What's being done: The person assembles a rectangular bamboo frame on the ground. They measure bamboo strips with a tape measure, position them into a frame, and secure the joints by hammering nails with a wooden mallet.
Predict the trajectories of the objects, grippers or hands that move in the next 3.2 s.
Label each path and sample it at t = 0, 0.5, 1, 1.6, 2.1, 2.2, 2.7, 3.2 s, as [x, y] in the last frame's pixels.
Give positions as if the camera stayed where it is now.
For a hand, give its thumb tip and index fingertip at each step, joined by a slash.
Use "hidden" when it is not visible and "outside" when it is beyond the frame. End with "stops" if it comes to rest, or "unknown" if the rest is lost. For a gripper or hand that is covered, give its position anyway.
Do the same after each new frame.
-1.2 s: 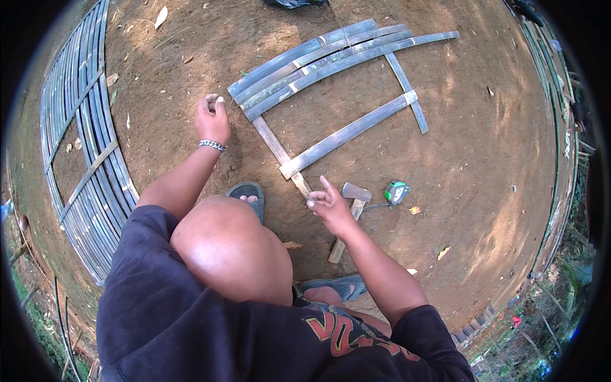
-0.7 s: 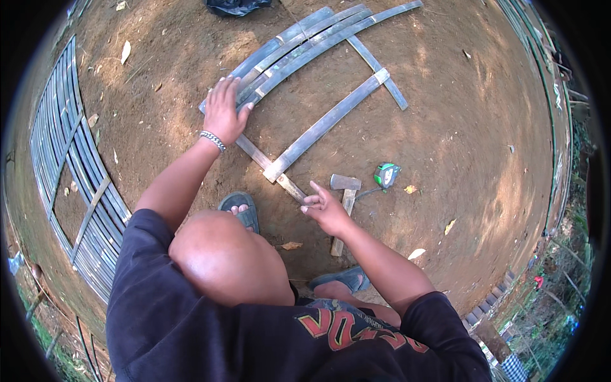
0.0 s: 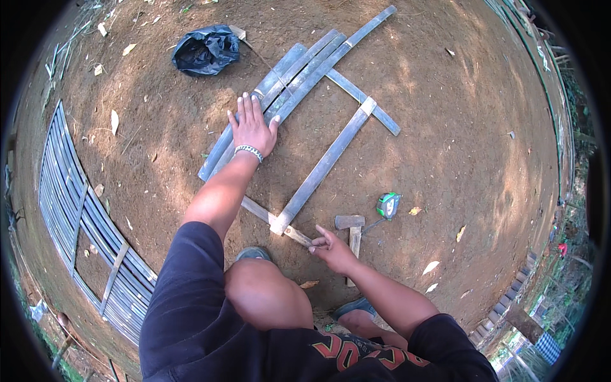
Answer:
left hand: [274, 117]/[251, 96] [282, 124]/[251, 99] [283, 125]/[252, 100] [284, 124]/[254, 99] [286, 122]/[257, 98] [287, 122]/[258, 97] [289, 125]/[256, 96] [221, 262]/[199, 256]
right hand: [310, 250]/[317, 227] [300, 230]/[311, 209] [309, 231]/[321, 211] [343, 266]/[349, 249] [339, 267]/[342, 251] [340, 270]/[343, 254] [345, 277]/[355, 260] [361, 286]/[365, 265]

